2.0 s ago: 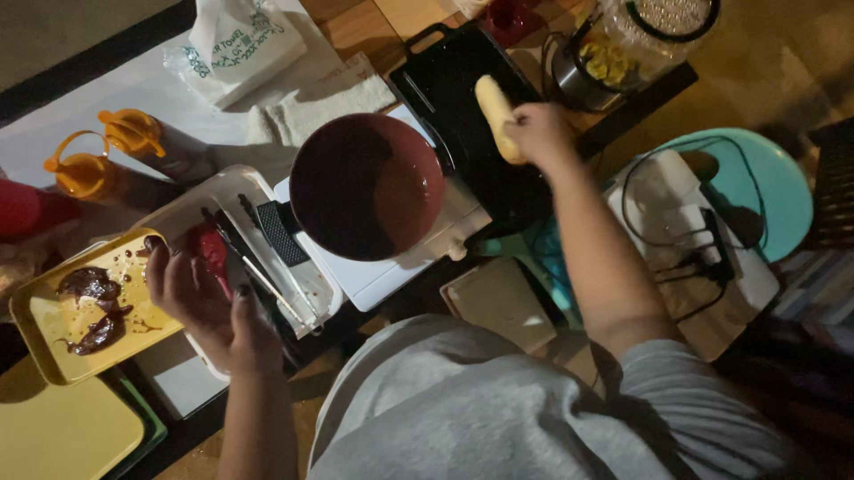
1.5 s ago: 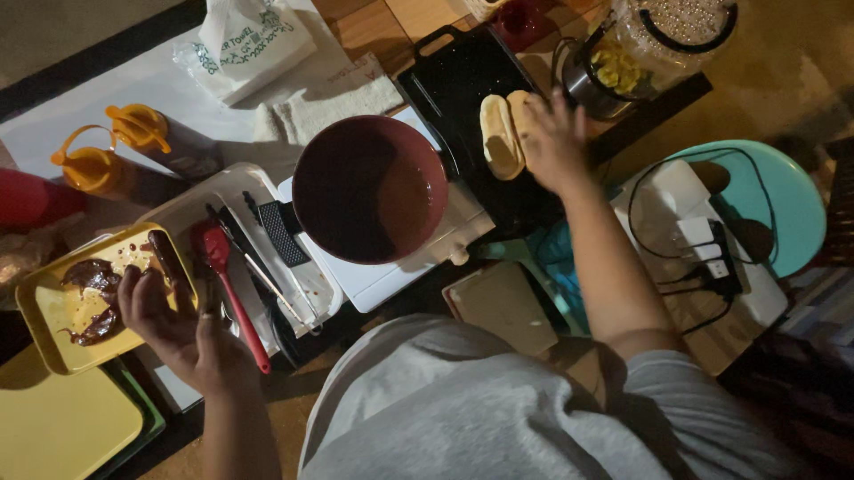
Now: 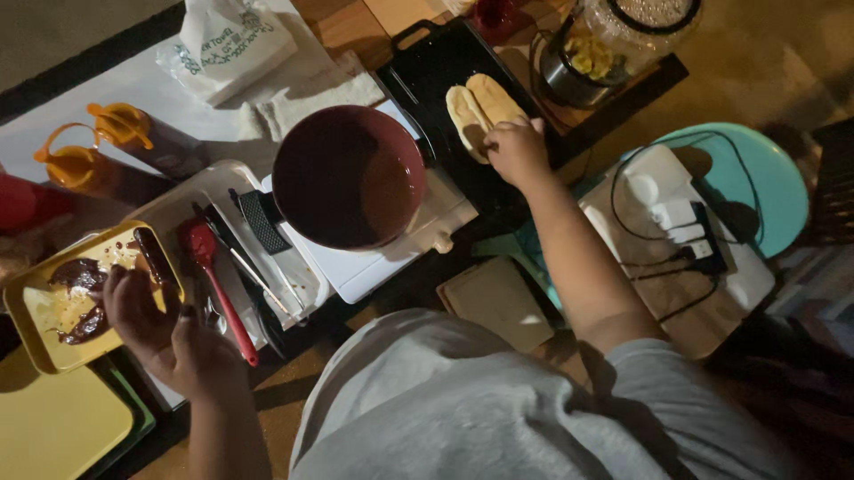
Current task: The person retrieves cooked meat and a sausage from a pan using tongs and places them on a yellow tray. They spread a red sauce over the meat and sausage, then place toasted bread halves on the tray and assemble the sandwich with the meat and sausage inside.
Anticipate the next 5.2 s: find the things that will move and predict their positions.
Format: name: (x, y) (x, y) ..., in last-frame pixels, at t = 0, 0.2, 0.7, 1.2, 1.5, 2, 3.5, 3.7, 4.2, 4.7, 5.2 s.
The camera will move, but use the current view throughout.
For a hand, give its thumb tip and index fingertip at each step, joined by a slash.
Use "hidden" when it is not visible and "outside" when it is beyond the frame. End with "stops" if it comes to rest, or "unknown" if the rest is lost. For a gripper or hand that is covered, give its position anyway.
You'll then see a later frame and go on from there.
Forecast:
split hot dog bun: (483, 115) (483, 113) (483, 106) (483, 106) (483, 106) (483, 106) (534, 96) (510, 89) (452, 141) (366, 219) (91, 429)
left hand: (187, 315)/(134, 284) (203, 298)/(153, 265) (236, 287)/(189, 247) (239, 275)/(192, 229) (245, 272)/(197, 228) (227, 289)/(172, 249) (140, 395)/(68, 378) (125, 415)/(56, 400) (143, 463)/(90, 458) outside (48, 477)/(32, 459)
right hand: (489, 145)/(489, 144) (494, 148)/(493, 144) (577, 171)/(573, 170) (564, 154)/(563, 152) (566, 151)/(556, 148) (568, 150)/(550, 143) (535, 102)/(551, 79) (518, 107)/(532, 78) (405, 126)/(408, 91) (290, 274)/(290, 236) (60, 452)/(72, 436)

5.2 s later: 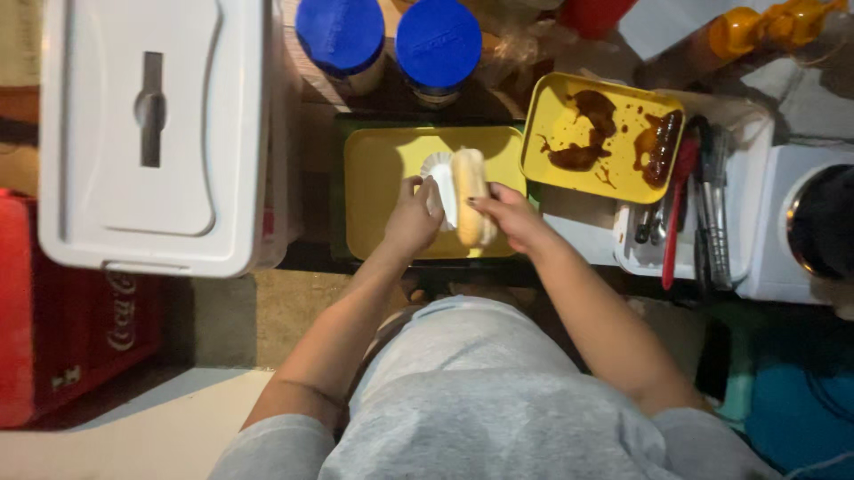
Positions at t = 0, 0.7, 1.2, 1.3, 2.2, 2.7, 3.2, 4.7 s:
right hand: (477, 201)/(470, 192) (457, 200)/(467, 179) (468, 200)/(473, 184) (468, 200)/(473, 185) (484, 199)/(493, 177) (489, 201)/(497, 180) (645, 222)/(659, 206) (739, 262)/(767, 237)

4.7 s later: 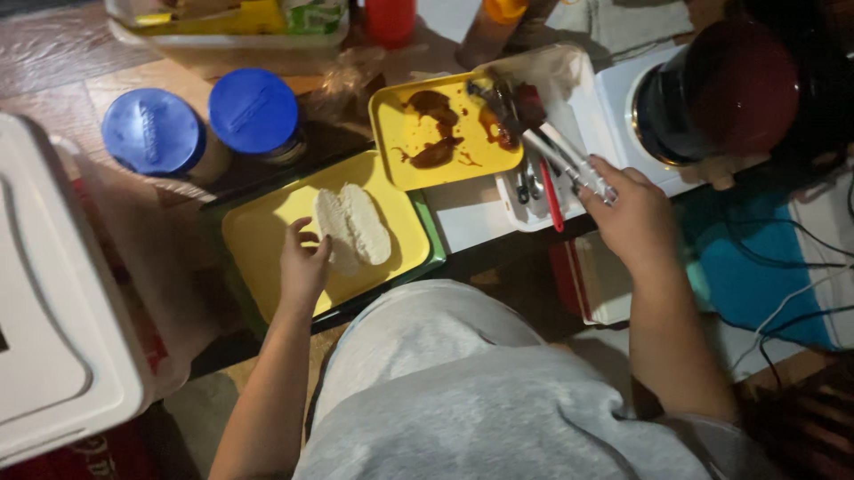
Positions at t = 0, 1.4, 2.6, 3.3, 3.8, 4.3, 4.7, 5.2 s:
split hot dog bun: (352, 228) (352, 228) (354, 227) (357, 222) (357, 224) (340, 224) stops
metal tongs with black tips: (547, 143) (484, 155) (421, 240) (439, 231) (431, 233) (416, 233) (413, 237) (411, 238)
sauced meat piece: (434, 155) (401, 154) (355, 225) (366, 216) (360, 218) (340, 220) (329, 225) (322, 229)
left hand: (329, 239)/(309, 220) (331, 242)/(316, 225) (344, 244)/(322, 225) (352, 238)/(331, 213) (349, 240)/(328, 217) (332, 243)/(307, 221) stops
right hand: (586, 191)/(599, 160) (568, 177)/(557, 161) (477, 261)/(474, 245) (501, 256)/(494, 241) (493, 259)/(484, 242) (473, 257)/(468, 241) (461, 263)/(462, 240) (458, 265)/(457, 242)

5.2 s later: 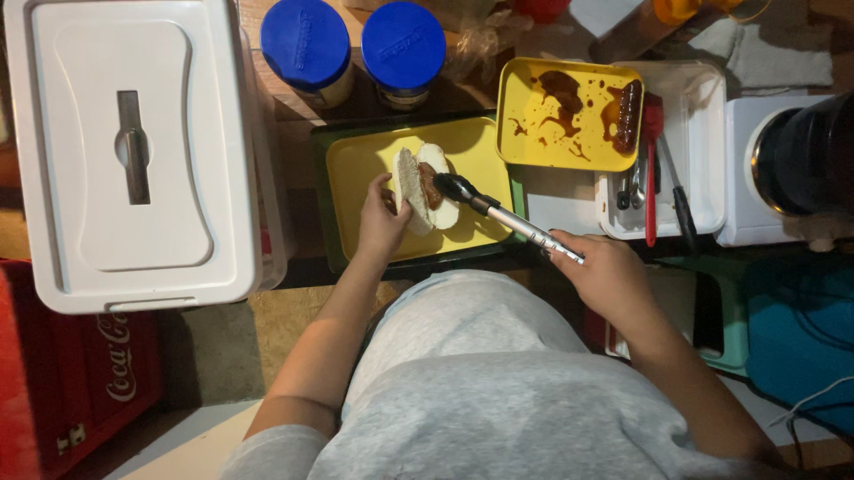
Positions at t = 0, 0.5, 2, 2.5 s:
metal tongs with black tips: (508, 219) (647, 149) (622, 115) (612, 134)
sauced meat piece: (560, 91) (560, 91) (544, 92) (529, 115)
left hand: (408, 203)/(388, 175) (400, 202)/(381, 176) (393, 201)/(374, 180) (378, 195)/(356, 175)
right hand: (552, 257)/(554, 235) (669, 203)/(684, 179) (678, 151)/(685, 122) (664, 175)/(667, 142)

